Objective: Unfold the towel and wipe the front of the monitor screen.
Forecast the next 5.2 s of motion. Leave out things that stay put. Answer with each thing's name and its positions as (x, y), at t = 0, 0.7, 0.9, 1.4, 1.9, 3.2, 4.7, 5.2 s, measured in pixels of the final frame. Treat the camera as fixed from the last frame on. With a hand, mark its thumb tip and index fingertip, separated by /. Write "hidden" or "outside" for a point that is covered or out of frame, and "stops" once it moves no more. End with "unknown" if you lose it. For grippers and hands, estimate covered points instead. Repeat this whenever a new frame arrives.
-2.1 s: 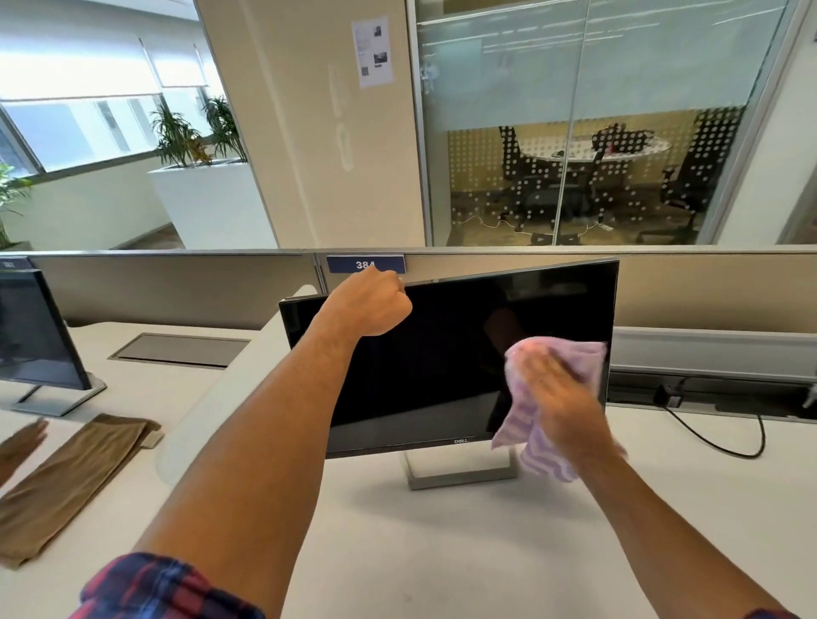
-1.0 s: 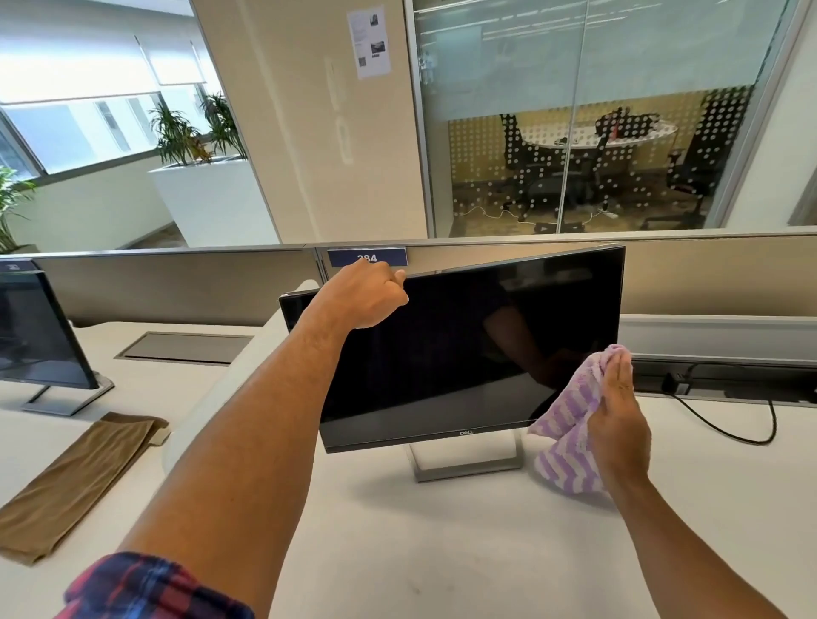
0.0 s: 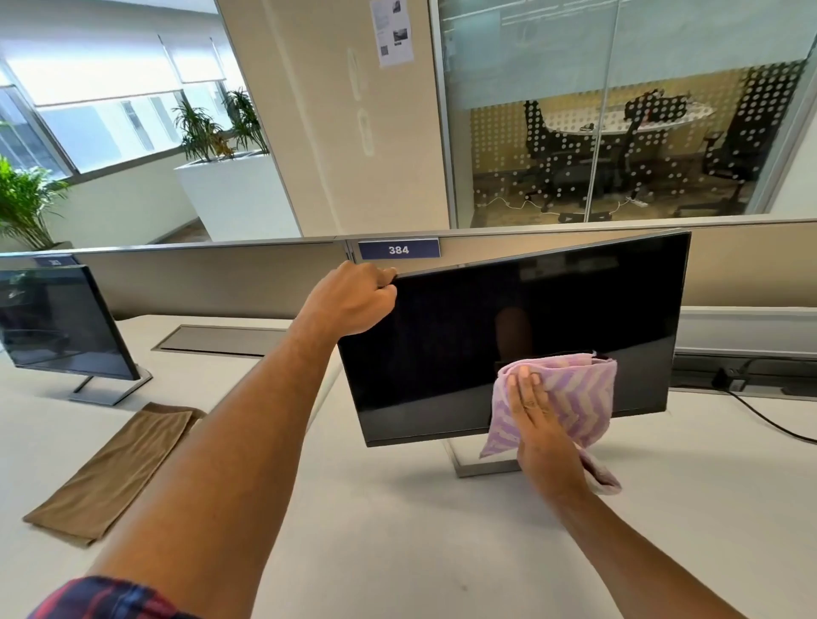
purple and white striped towel: (559, 411) (426, 390) (405, 400) (418, 418) (425, 448) (560, 437) (629, 453) (627, 463)
left hand: (384, 288)/(384, 294) (379, 294)/(392, 269) (378, 293)/(392, 271) (377, 297)/(386, 302) (377, 297)/(383, 301) (481, 307)/(460, 263) (473, 294)/(465, 257) (473, 296)/(466, 259)
right hand: (531, 433)/(518, 378) (398, 402)/(390, 353) (374, 422)/(352, 384) (387, 439)/(370, 400) (417, 466)/(391, 420) (538, 439)/(536, 394) (603, 443)/(599, 418) (640, 446)/(635, 416)

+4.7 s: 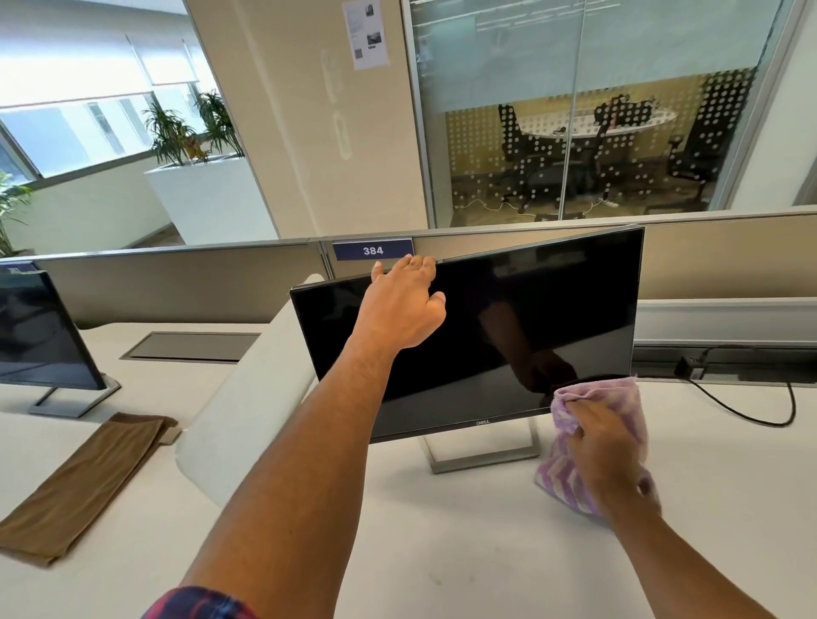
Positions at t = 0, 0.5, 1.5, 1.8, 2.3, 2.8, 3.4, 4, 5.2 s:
purple and white striped towel: (595, 440) (593, 450) (600, 443) (555, 429) (530, 458) (591, 449) (523, 400) (537, 443) (433, 444)
left hand: (438, 289)/(430, 254) (438, 291)/(432, 256) (436, 296)/(430, 260) (438, 296)/(430, 261) (434, 299)/(430, 255) (434, 301)/(430, 253) (423, 306)/(430, 254) (349, 313)/(347, 275) (329, 307)/(341, 291)
right hand: (571, 432)/(567, 408) (605, 433)/(600, 404) (591, 435)/(576, 409) (505, 450)/(489, 423) (516, 441)/(503, 420) (612, 413)/(608, 397) (561, 349)/(563, 336) (482, 451)/(481, 421) (382, 457)/(363, 436)

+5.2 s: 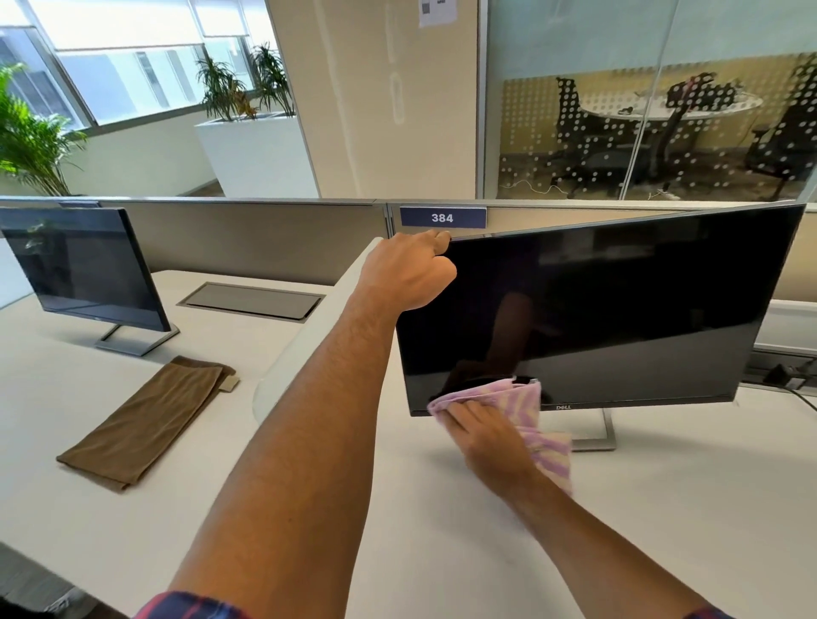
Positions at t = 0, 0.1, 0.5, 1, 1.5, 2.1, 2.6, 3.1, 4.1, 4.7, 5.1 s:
purple and white striped towel: (513, 424) (487, 420) (448, 432) (535, 432) (574, 426) (705, 449) (694, 463) (708, 408) (757, 378) (714, 486) (710, 492)
left hand: (436, 266)/(444, 251) (436, 264)/(445, 244) (438, 267)/(447, 237) (437, 269)/(446, 231) (439, 268)/(447, 230) (444, 266)/(448, 234) (446, 268)/(450, 229) (449, 269)/(448, 231) (689, 254)/(701, 203) (696, 259)/(709, 204) (698, 265)/(709, 203)
right hand: (456, 430)/(438, 407) (434, 428)/(414, 401) (428, 423)/(403, 382) (497, 444)/(481, 422) (531, 432)/(508, 406) (732, 421)/(730, 399) (714, 405)/(706, 393) (781, 377)/(787, 349) (796, 304)/(778, 278) (738, 408)/(717, 414) (722, 425)/(705, 409)

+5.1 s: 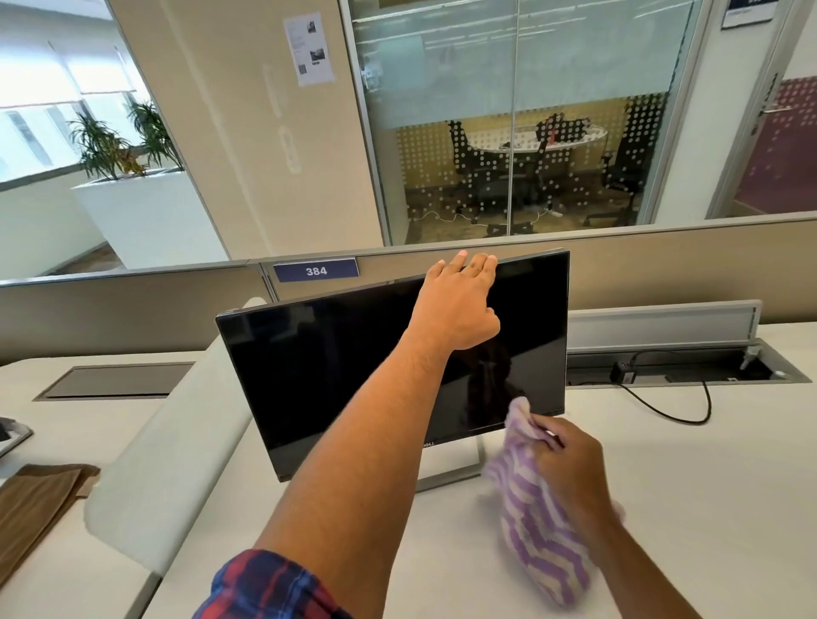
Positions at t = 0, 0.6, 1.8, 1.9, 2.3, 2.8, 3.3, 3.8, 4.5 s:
purple and white striped towel: (539, 504) (428, 456) (202, 396) (226, 397) (278, 465) (310, 525) (260, 521) (329, 496) (409, 513)
left hand: (487, 307)/(489, 253) (408, 437)/(413, 424) (163, 335)/(148, 331) (193, 332)/(186, 316) (242, 406)/(229, 398) (275, 484)/(276, 472) (240, 487)/(245, 481) (312, 467)/(294, 464) (334, 410)/(329, 425)
right hand: (543, 440)/(529, 427) (431, 386)/(433, 381) (301, 333)/(295, 293) (300, 333)/(294, 295) (302, 337)/(295, 299) (310, 336)/(297, 298) (285, 397)/(276, 362) (337, 544)/(329, 491) (446, 485)/(435, 477)

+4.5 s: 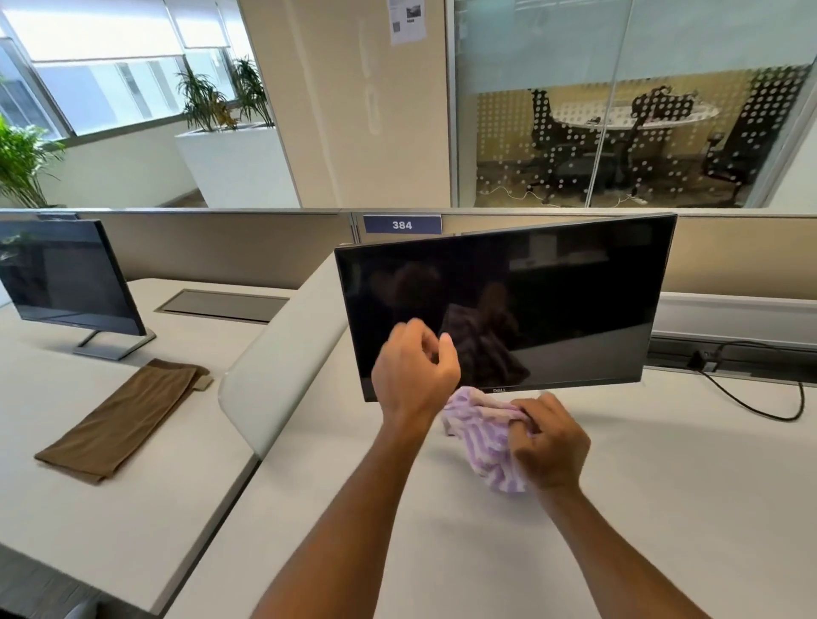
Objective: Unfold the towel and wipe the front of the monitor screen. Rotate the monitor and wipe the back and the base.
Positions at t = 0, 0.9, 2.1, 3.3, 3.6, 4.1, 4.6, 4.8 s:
purple and white striped towel: (488, 437) (483, 451) (566, 449) (555, 453) (620, 480) (737, 564) (745, 616) (767, 616)
left hand: (443, 330)/(437, 342) (453, 270)/(432, 231) (449, 275)/(431, 232) (450, 283)/(431, 231) (450, 286)/(431, 233) (554, 364)/(552, 310) outside/(745, 575) outside/(736, 569)
right hand: (525, 418)/(514, 411) (442, 440)/(442, 419) (504, 441)/(509, 424) (499, 458)/(498, 431) (574, 457)/(579, 432) (695, 512)/(709, 505) (734, 516)/(761, 524) (747, 521)/(770, 523)

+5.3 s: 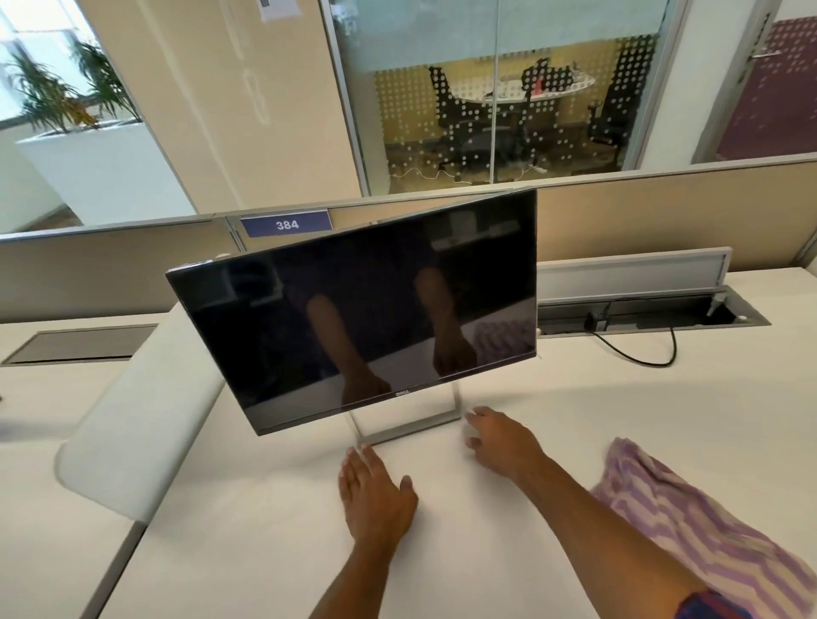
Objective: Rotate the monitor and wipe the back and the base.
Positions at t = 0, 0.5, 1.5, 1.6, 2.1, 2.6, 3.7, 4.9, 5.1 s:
black Dell monitor: (373, 313) (373, 313) (373, 313) (373, 303) (378, 313) (378, 317) (372, 342) (377, 340) (376, 347)
left hand: (405, 472)/(359, 443) (390, 459)/(363, 430) (375, 438)/(367, 427) (368, 433)/(362, 425) (354, 432)/(347, 418) (339, 424)/(327, 395) (432, 315)/(427, 281) (513, 278)/(492, 255) (509, 266)/(488, 273)
right hand: (469, 437)/(468, 409) (464, 423)/(451, 400) (444, 434)/(445, 403) (434, 434)/(440, 406) (382, 439)/(416, 416) (381, 437)/(410, 415) (529, 465)/(519, 465) (512, 465)/(501, 435) (509, 472)/(498, 447)

